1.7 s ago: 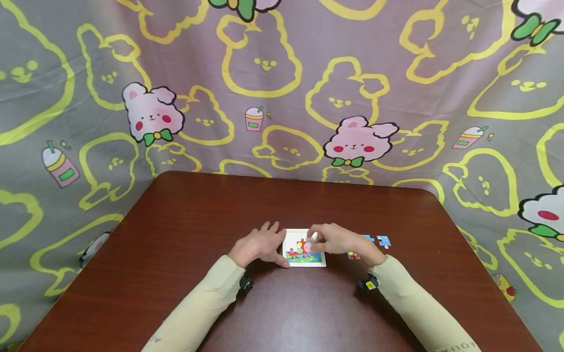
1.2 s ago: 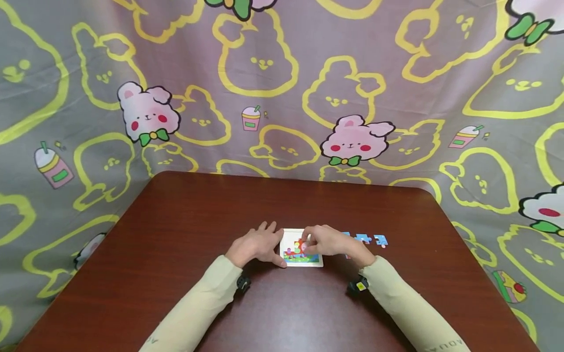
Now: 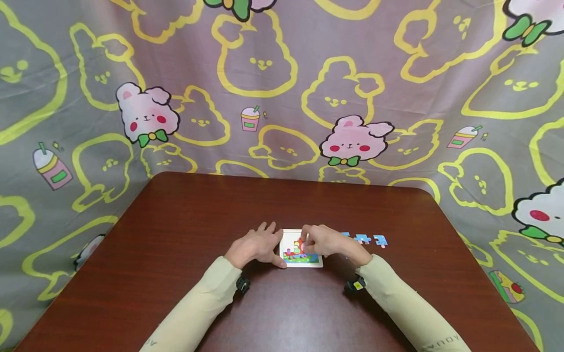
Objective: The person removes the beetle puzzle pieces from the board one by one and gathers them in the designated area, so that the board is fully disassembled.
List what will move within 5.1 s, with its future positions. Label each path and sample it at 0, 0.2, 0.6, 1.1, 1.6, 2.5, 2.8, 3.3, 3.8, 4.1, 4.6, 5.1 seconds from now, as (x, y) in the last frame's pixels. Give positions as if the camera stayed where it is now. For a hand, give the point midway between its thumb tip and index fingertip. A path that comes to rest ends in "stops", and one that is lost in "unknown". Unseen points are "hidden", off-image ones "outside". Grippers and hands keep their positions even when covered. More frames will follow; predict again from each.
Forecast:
red and yellow puzzle piece: (299, 245) (299, 245) (300, 245) (299, 244) (298, 244) (333, 237) (345, 239) (364, 249) (368, 257) stops
right hand: (303, 248) (303, 249) (303, 247) (300, 245) (300, 244) (335, 238) (347, 239) (367, 246) (371, 253) (370, 254) (363, 246) (338, 241)

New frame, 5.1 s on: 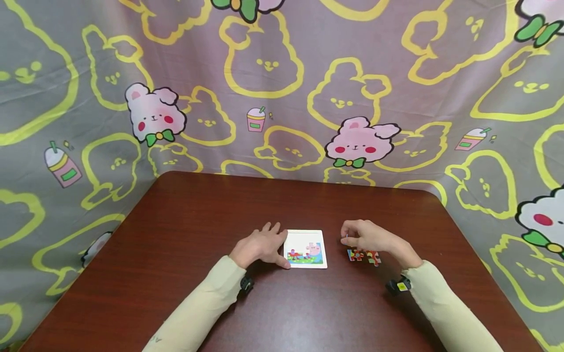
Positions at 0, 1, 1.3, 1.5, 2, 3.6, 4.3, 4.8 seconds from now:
pink and blue puzzle piece: (315, 247) (314, 249) (313, 249) (313, 248) (314, 247) (362, 249) (389, 257) (388, 257)
right hand: (343, 243) (317, 250) (317, 251) (316, 250) (316, 249) (364, 251) (389, 257) (388, 256)

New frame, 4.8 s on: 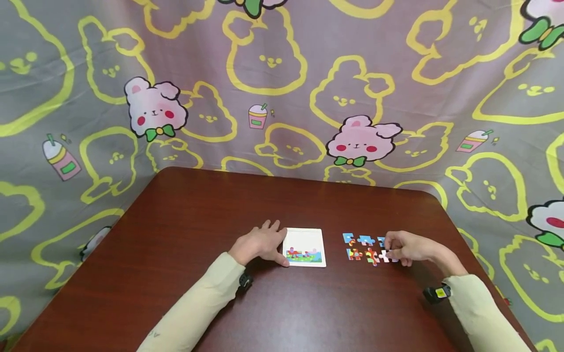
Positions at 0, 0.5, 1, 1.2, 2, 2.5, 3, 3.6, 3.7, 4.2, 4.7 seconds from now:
right hand: (388, 255) (389, 253) (372, 238) (359, 235) (323, 232) (303, 243) (296, 255) (298, 258) (298, 258) (298, 256) (298, 252)

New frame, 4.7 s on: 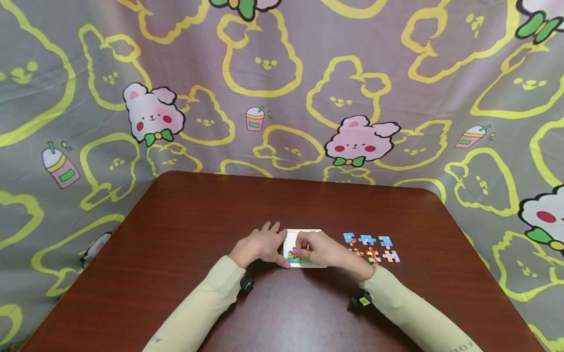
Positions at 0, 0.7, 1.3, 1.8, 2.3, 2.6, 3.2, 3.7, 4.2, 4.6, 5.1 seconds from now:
red and green corner puzzle piece: (294, 255) (323, 245) (352, 267) (358, 274) stops
right hand: (299, 253) (329, 244) (356, 265) (362, 271) (356, 265) (339, 255) (311, 254) stops

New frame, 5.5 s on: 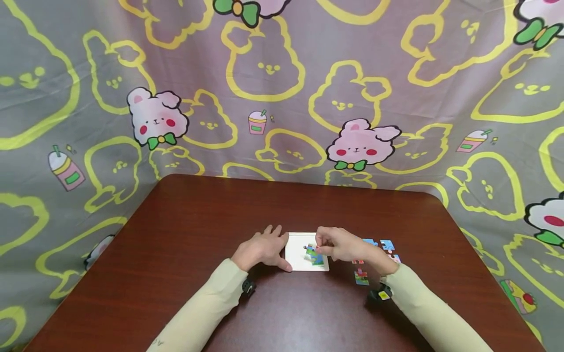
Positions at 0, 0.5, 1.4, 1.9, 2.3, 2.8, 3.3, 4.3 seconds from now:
green and purple edge puzzle piece: (311, 252) (329, 244) (367, 262) (378, 275) (379, 277) stops
right hand: (318, 251) (336, 247) (369, 262) (381, 272) (380, 275) (382, 275) (364, 264) (323, 261)

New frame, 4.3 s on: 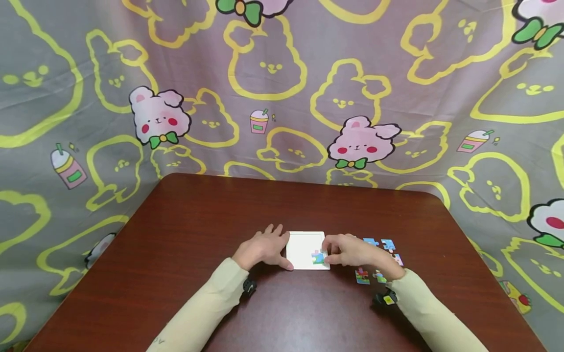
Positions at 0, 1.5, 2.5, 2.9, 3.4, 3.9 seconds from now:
blue and green corner puzzle piece: (318, 258) (335, 249) (391, 266) (405, 275) stops
right hand: (324, 258) (339, 249) (390, 262) (403, 269) (405, 272) (403, 274)

